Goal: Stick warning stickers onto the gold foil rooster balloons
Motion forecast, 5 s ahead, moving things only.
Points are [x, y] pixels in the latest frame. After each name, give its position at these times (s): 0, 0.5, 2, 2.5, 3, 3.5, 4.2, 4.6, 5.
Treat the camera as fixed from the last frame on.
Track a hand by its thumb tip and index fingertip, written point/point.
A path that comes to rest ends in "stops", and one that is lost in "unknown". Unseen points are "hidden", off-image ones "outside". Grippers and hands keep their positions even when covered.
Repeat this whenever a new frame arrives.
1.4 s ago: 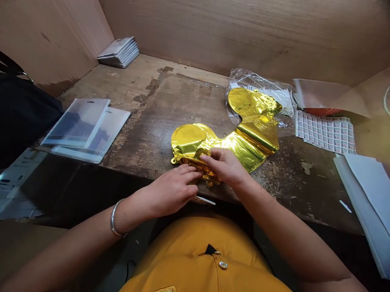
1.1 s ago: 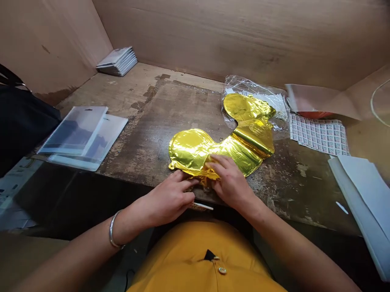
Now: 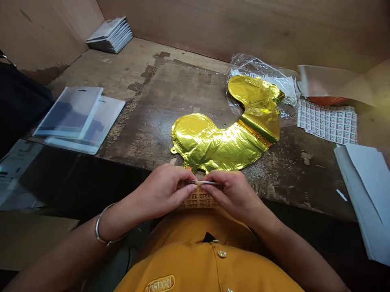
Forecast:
sheet of CE warning stickers: [198, 197] [188, 201] [182, 205] [183, 206] [183, 204] [192, 201] stops
small warning sticker: hidden hidden hidden hidden [197, 189] [195, 160] [192, 160] stops
left hand: [194, 186]/[195, 188] [190, 192]/[189, 193] [194, 190]/[189, 197] [194, 190]/[189, 198] [189, 189]/[188, 194] [184, 184]/[186, 185] stops
right hand: [202, 188]/[201, 191] [205, 190]/[205, 194] [202, 196]/[194, 190] [202, 190]/[196, 185] [204, 187]/[202, 190] [199, 157]/[200, 160] [197, 157]/[198, 162] [197, 158]/[198, 162] [195, 152]/[203, 151]

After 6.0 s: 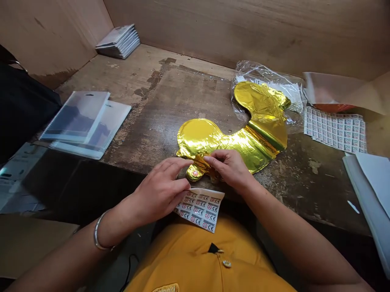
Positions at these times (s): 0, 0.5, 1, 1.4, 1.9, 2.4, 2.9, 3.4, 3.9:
sheet of CE warning stickers: [199, 208] [205, 208] [207, 207] [209, 206] [208, 206] [201, 210] [199, 213] [196, 213] [195, 208]
gold foil rooster balloon: [235, 146] [234, 147] [267, 106] [264, 105] stops
left hand: [188, 189]/[188, 189] [198, 187]/[196, 190] [196, 187]/[194, 192] [197, 187]/[199, 191] [199, 188]/[196, 187] [201, 192]/[199, 192] [200, 189]/[199, 197] [198, 189]/[196, 197] [196, 188]/[194, 196]
right hand: [204, 158]/[209, 167] [212, 172]/[208, 161] [282, 101]/[285, 100] [259, 129]/[257, 122] [221, 190]/[222, 197] [208, 190]/[206, 190] [208, 193]/[203, 189] [210, 204]/[199, 200] [208, 197]/[199, 187]

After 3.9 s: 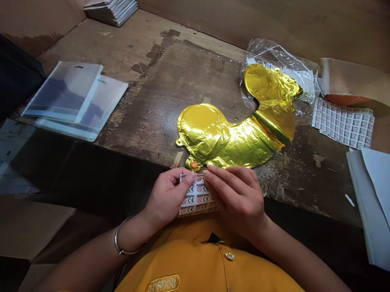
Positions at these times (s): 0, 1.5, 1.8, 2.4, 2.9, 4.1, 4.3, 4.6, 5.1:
sheet of CE warning stickers: [197, 196] [206, 198] [204, 196] [204, 197] [203, 197] [207, 197] [208, 200] [211, 198] [212, 198]
gold foil rooster balloon: [236, 141] [236, 141] [236, 141] [236, 141] [236, 141] [243, 131] [246, 130] [241, 130] hidden
left hand: [200, 175]/[197, 184] [192, 180]/[197, 179] [191, 178]/[196, 178] [191, 177]/[196, 178] [191, 177]/[197, 178] [194, 175]/[197, 173] [203, 177]/[204, 175] [207, 174]/[204, 174] [203, 172]/[203, 176]
right hand: [211, 185]/[203, 175] [207, 150]/[208, 154] [207, 152]/[208, 157] [203, 155]/[204, 158] [201, 155]/[205, 160] [208, 143]/[214, 155] [208, 139]/[214, 150] [219, 147]/[222, 132] unknown

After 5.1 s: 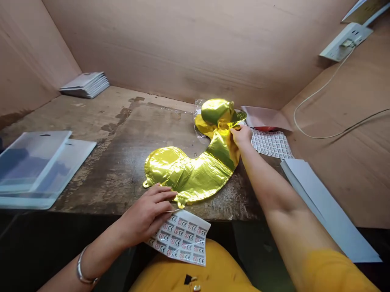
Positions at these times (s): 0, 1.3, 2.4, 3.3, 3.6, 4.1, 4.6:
sheet of CE warning stickers: [181, 238] [175, 248] [169, 246] stops
left hand: [170, 212]/[172, 216] [169, 221]/[171, 222] [168, 220]/[167, 225] stops

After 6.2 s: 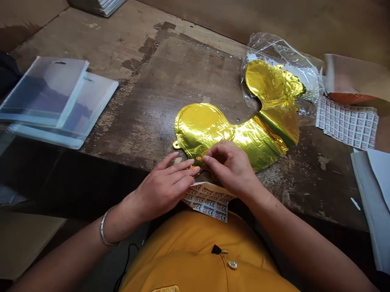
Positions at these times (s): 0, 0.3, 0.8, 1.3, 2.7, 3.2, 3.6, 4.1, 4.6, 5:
sheet of CE warning stickers: [207, 201] [208, 201] [207, 202] [206, 202] [219, 201] [208, 199] [211, 200] [208, 198] [216, 198] [233, 204]
gold foil rooster balloon: [241, 138] [241, 138] [241, 138] [241, 138] [254, 136] [255, 135] [251, 135] [281, 96] [293, 94] [293, 94]
left hand: [188, 185]/[195, 185] [188, 184]/[196, 186] [189, 184]/[196, 185] [188, 184]/[196, 184] [199, 180]/[201, 182] [198, 185]/[199, 187] [197, 184]/[197, 188] [192, 182]/[195, 190] [194, 187]/[198, 192] [205, 191]/[197, 189]
right hand: [207, 156]/[208, 160] [205, 156]/[207, 160] [204, 157]/[204, 161] [198, 158]/[207, 154] [204, 150]/[215, 155] [210, 132]/[220, 147] [223, 161]/[214, 156] [301, 92]/[307, 89] [299, 126]/[291, 119] [289, 200]/[277, 194]

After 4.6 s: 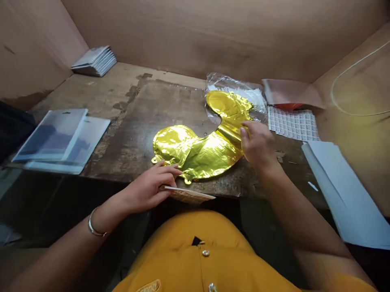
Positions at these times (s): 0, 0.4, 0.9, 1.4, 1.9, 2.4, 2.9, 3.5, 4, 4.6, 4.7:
sheet of CE warning stickers: [188, 196] [194, 196] [193, 195] [197, 196] [198, 208] [187, 199] [184, 196] [188, 202] [199, 207] [194, 205] [193, 205]
left hand: [170, 190]/[173, 194] [172, 190]/[170, 190] [174, 190]/[171, 191] [173, 187]/[168, 182] [197, 203]/[198, 188] [160, 195]/[164, 195] [157, 194]/[160, 192] [175, 197]/[163, 178] [189, 198]/[186, 202] [176, 191]/[173, 200] [174, 190]/[170, 201]
right hand: [240, 134]/[237, 130] [228, 185]/[225, 183] [223, 182]/[225, 176] [218, 185]/[217, 185] [212, 198]/[211, 177] [215, 198]/[212, 186] [222, 190]/[223, 174] [209, 197]/[208, 202] [215, 192]/[215, 198] [217, 191]/[217, 196] [216, 191]/[221, 199]

